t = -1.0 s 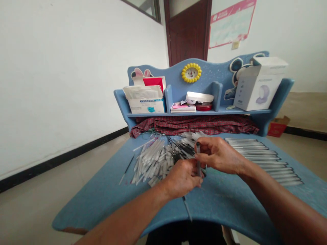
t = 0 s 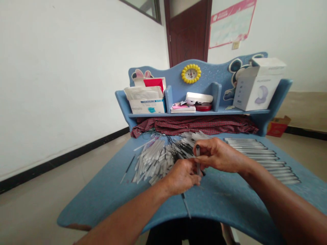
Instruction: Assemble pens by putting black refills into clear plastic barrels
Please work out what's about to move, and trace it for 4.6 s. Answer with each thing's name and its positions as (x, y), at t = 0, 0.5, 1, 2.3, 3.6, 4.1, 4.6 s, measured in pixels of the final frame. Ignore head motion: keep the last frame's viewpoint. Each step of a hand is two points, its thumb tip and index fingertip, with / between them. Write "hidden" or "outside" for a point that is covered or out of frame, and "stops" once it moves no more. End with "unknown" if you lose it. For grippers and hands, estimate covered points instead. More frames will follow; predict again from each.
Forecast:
clear pen with black refill: (198, 160) (204, 153) (209, 175) (250, 169) hidden hidden hidden
left hand: (199, 181)/(202, 177) (200, 175)/(203, 171) (210, 185)/(211, 178) (183, 153)/(183, 153) (173, 153)/(174, 154) (178, 159)/(180, 159) (180, 160)/(180, 162)
right hand: (195, 162)/(201, 161) (202, 147)/(204, 142) (217, 175)/(221, 180) (250, 168)/(249, 173) (198, 174)/(198, 175) (197, 170)/(198, 173) (196, 171)/(197, 174)

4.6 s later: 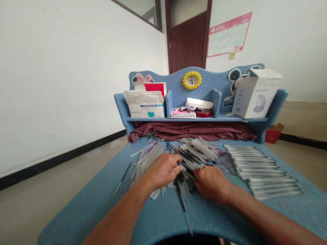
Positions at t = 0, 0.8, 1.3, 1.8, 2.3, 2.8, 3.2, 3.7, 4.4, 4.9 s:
clear plastic pen barrel: hidden (197, 155) (197, 159) (210, 148) (208, 150) (199, 156) (197, 158) stops
left hand: (181, 168)/(181, 170) (185, 167)/(189, 163) (184, 160)/(188, 158) (191, 180)/(194, 180) (190, 181)/(190, 189) (178, 145)/(177, 144) (167, 139)/(164, 138) (176, 144)/(173, 142) (174, 145)/(171, 144) (177, 145)/(174, 145)
right hand: (198, 180)/(198, 183) (201, 156)/(203, 159) (197, 164)/(197, 161) (205, 150)/(204, 149) (206, 150)/(204, 149) (202, 158)/(201, 161) (201, 160)/(201, 163) (201, 160)/(202, 162) (200, 162)/(201, 164) (199, 162)/(199, 164)

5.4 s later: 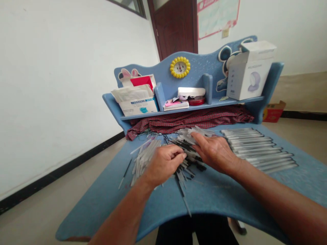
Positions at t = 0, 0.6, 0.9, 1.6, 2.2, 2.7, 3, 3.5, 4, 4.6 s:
clear plastic pen barrel: (194, 142) (192, 142) (187, 145) (183, 151) (183, 152) (185, 152) stops
left hand: (184, 155)/(186, 160) (176, 171)/(179, 175) (178, 157)/(178, 155) (178, 152)/(180, 151) (179, 155)/(181, 154) (177, 153)/(176, 151) (177, 154)/(175, 151) (178, 155)/(176, 152) (178, 154)/(176, 151) (178, 152)/(176, 148)
right hand: (195, 145)/(192, 137) (196, 146)/(191, 138) (193, 151)/(187, 144) (191, 155)/(185, 152) (189, 156)/(185, 154) (189, 154)/(191, 157) (189, 153)/(186, 154) (189, 159)/(189, 154) (188, 158)/(190, 157) (187, 156)/(187, 155)

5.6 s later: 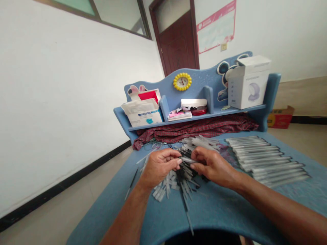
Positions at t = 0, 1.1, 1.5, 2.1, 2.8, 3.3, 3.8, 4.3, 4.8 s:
clear plastic pen barrel: (191, 161) (193, 166) (201, 157) (198, 161) (206, 170) (196, 151) (200, 147) (206, 149) (205, 167)
left hand: (182, 162)/(182, 158) (185, 167)/(186, 162) (186, 171)/(189, 174) (191, 178)/(194, 179) (188, 160)/(188, 155) (177, 153)/(175, 153) (178, 154)/(177, 154) (202, 170)/(201, 172) (211, 189)/(207, 193)
right hand: (192, 167)/(193, 165) (190, 166)/(196, 174) (195, 165)/(199, 163) (194, 167)/(199, 167) (194, 152)/(206, 164) (198, 149)/(199, 148) (199, 148)/(201, 145) (203, 144)/(206, 146) (201, 167)/(208, 170)

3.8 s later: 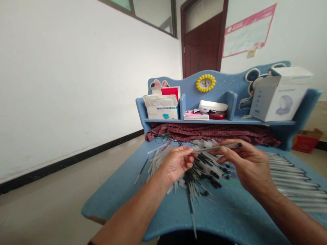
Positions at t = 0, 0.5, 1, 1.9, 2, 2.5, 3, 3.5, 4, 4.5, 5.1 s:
clear plastic pen barrel: (218, 148) (225, 152) (220, 170) (221, 175) (220, 175) (221, 175) (274, 154) (289, 168) hidden hidden hidden
left hand: (193, 151)/(191, 151) (216, 172)/(215, 174) (222, 193)/(217, 196) (222, 192)/(218, 196) (222, 192)/(219, 197) (213, 180)/(215, 183) (200, 164)/(199, 169) (199, 164)/(197, 169) (194, 163)/(195, 166) (188, 160)/(187, 165) (191, 163)/(189, 169)
right hand: (221, 149)/(222, 147) (224, 146)/(226, 149) (217, 168)/(225, 173) (219, 175)/(223, 179) (219, 175)/(224, 179) (218, 170)/(224, 171) (277, 144)/(287, 143) (293, 158)/(314, 159) (299, 167)/(310, 163) (236, 169)/(239, 172) (220, 173)/(219, 174)

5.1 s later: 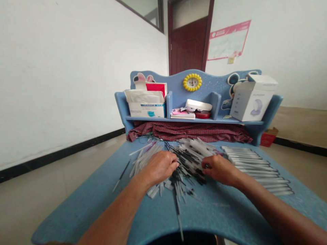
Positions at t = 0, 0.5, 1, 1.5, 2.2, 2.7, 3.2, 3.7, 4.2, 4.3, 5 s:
clear plastic pen barrel: hidden hidden hidden hidden (195, 172) (207, 158) stops
black pen refill: hidden hidden hidden hidden hidden hidden (186, 156) (186, 149) (185, 149) (186, 150) (188, 154)
left hand: (177, 164)/(175, 170) (181, 168)/(178, 173) (180, 168)/(178, 173) (181, 163)/(181, 166) (200, 166)/(194, 175) (185, 189)/(189, 193) (186, 159)/(189, 161) (180, 150)/(180, 147) (180, 149)/(179, 146) (180, 151)/(180, 147) (186, 156)/(185, 153)
right hand: (205, 171)/(204, 173) (203, 172)/(205, 175) (207, 171)/(208, 177) (206, 169)/(208, 173) (194, 177)/(199, 183) (203, 160)/(209, 164) (206, 158)/(205, 147) (207, 152)/(208, 153) (206, 152)/(207, 154) (205, 152)/(206, 155) (201, 160)/(205, 158)

